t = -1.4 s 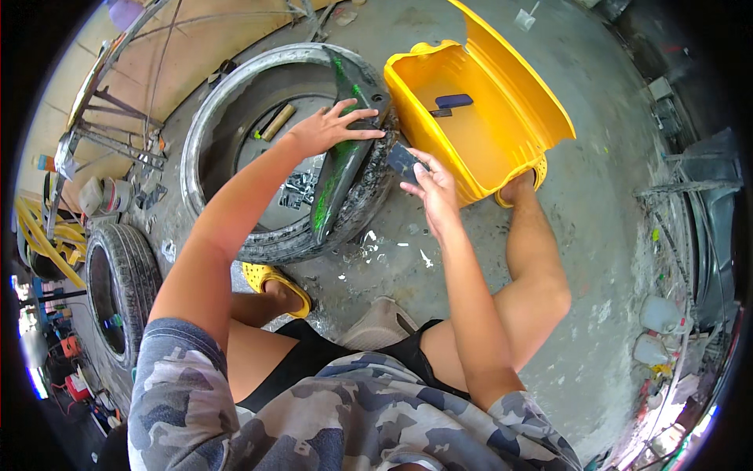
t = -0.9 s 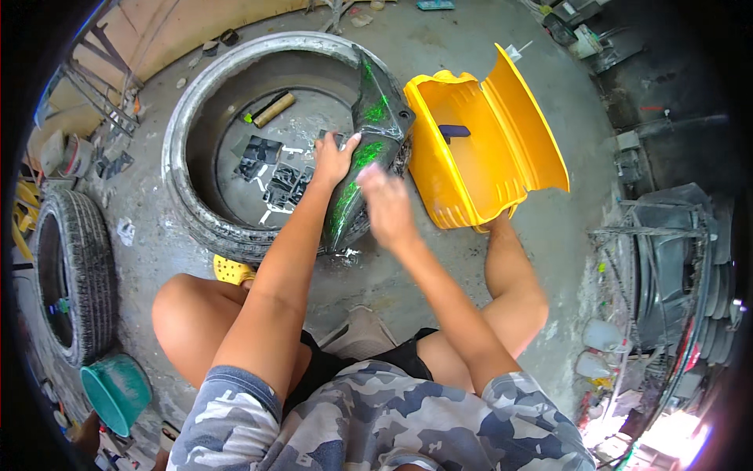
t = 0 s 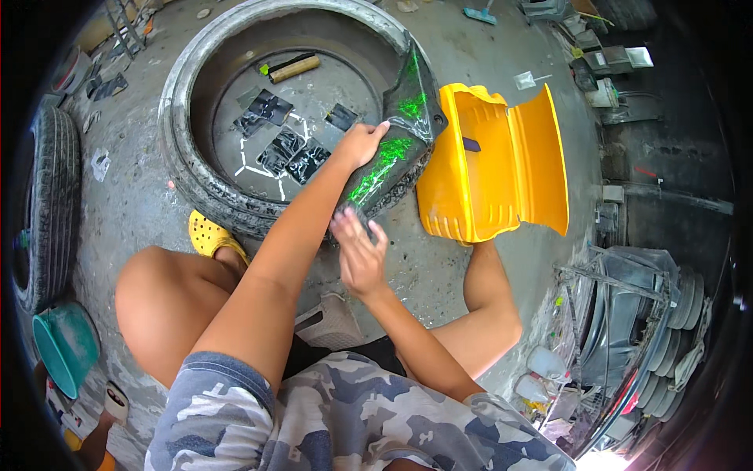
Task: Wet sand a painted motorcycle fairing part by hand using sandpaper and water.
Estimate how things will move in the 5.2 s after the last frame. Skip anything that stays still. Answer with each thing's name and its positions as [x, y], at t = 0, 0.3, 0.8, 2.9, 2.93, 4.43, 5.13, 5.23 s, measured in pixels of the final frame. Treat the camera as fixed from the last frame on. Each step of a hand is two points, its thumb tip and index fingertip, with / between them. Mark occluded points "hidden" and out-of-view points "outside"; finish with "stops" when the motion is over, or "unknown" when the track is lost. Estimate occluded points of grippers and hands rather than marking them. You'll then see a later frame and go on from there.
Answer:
black and green motorcycle fairing: [397, 147] [394, 140] [383, 148] [387, 136] [390, 133] [377, 141] [383, 144] [374, 140]
left hand: [389, 123]/[378, 133] [393, 123]/[374, 131] [395, 130]/[371, 120] [393, 120]/[367, 119] [396, 121]/[370, 121] [372, 116]/[360, 117] [378, 121]/[362, 121] [371, 117]/[356, 117]
right hand: [359, 230]/[347, 212] [391, 185]/[389, 163] [348, 236]/[333, 220] [378, 191]/[374, 168] [396, 173]/[392, 151] [336, 246]/[324, 233] [363, 202]/[366, 179] [339, 234]/[335, 210]

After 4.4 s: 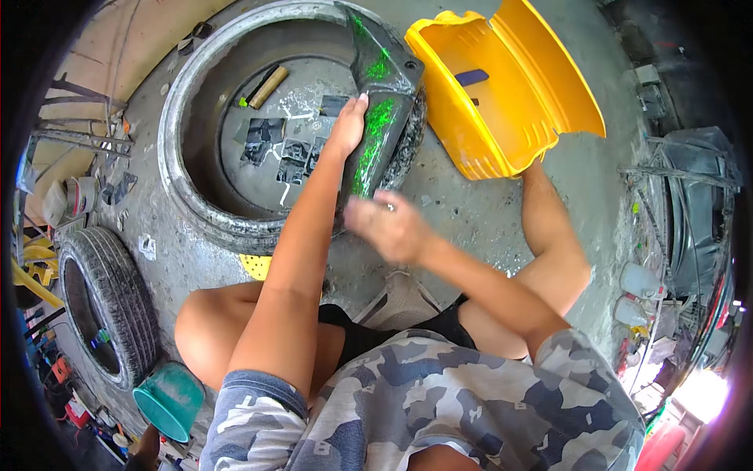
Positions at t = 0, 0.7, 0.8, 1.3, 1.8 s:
small dark sandpaper piece: hidden hidden [363, 201] [383, 149] [403, 102]
right hand: [370, 231]/[355, 223] [383, 179]/[377, 157] [371, 219]/[358, 198] [394, 152]/[382, 135] [401, 132]/[391, 111]

